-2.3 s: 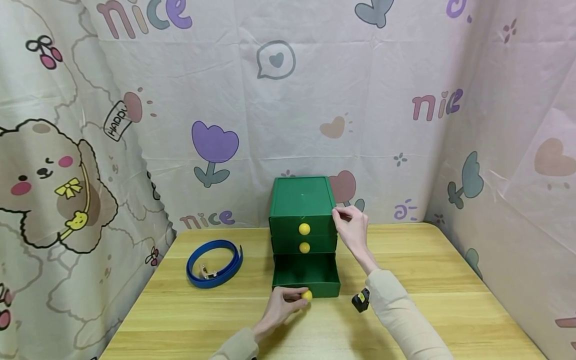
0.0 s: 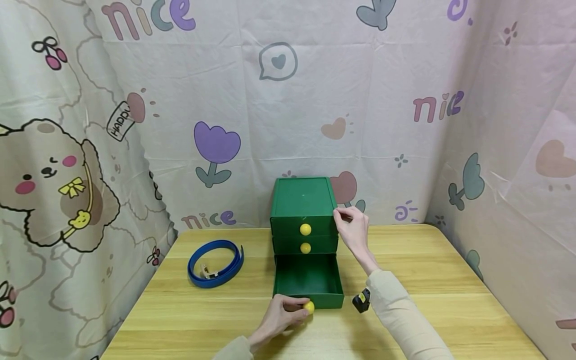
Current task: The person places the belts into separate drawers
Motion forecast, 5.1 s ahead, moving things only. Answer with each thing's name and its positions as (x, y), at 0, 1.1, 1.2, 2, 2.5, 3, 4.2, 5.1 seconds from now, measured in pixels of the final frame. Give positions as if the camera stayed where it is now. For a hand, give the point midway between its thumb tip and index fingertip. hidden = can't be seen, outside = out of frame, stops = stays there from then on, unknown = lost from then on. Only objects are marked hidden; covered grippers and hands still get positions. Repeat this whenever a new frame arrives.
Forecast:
coiled blue belt: (215, 264) (215, 264) (215, 264) (215, 264) (217, 264) (221, 265) (225, 260) (229, 259)
left hand: (304, 311) (270, 272) (260, 267) (232, 262) (230, 267) (233, 272) stops

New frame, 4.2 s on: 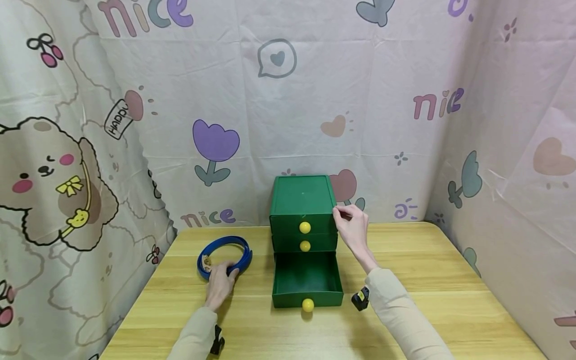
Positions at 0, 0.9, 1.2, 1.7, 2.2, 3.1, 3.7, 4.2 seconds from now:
coiled blue belt: (224, 259) (229, 258) (229, 257) (232, 255) (235, 256) (241, 260) (248, 264) (261, 268)
left hand: (230, 269) (233, 269) (234, 267) (233, 268) (233, 267) (236, 274) (241, 279) (252, 282)

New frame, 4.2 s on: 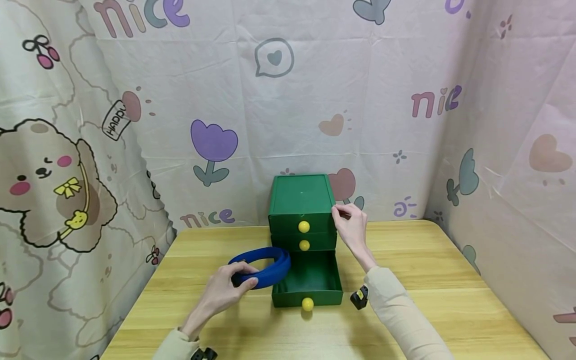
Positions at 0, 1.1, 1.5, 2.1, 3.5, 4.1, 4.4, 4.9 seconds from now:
coiled blue belt: (260, 268) (293, 275) (300, 274) (306, 272) stops
left hand: (252, 282) (287, 289) (295, 287) (303, 284) stops

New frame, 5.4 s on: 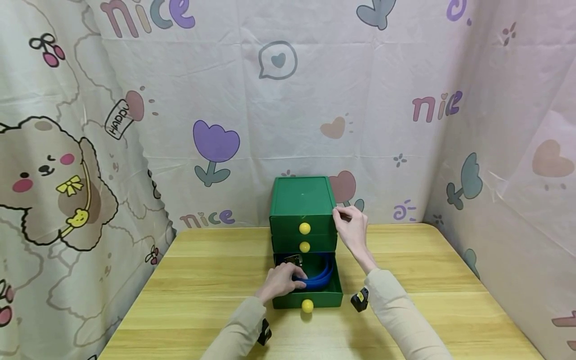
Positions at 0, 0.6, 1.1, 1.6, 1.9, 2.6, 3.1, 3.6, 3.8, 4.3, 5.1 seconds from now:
left hand: (301, 286) (302, 287) (302, 289) (302, 290) (302, 288) (302, 277) (302, 280) (303, 299) (303, 303) (304, 309) (307, 310)

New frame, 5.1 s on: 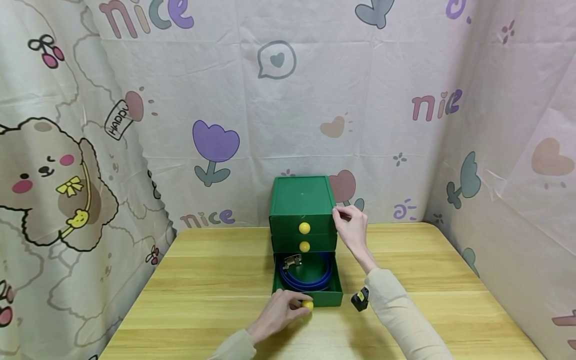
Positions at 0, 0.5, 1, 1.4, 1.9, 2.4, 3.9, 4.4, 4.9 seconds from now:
green drawer with yellow knob: (308, 285) (307, 284) (307, 283) (306, 281) (306, 279) (306, 277) (306, 272) stops
left hand: (307, 310) (307, 308) (307, 306) (307, 303) (305, 299) (305, 295) (305, 285) (304, 282) (304, 279)

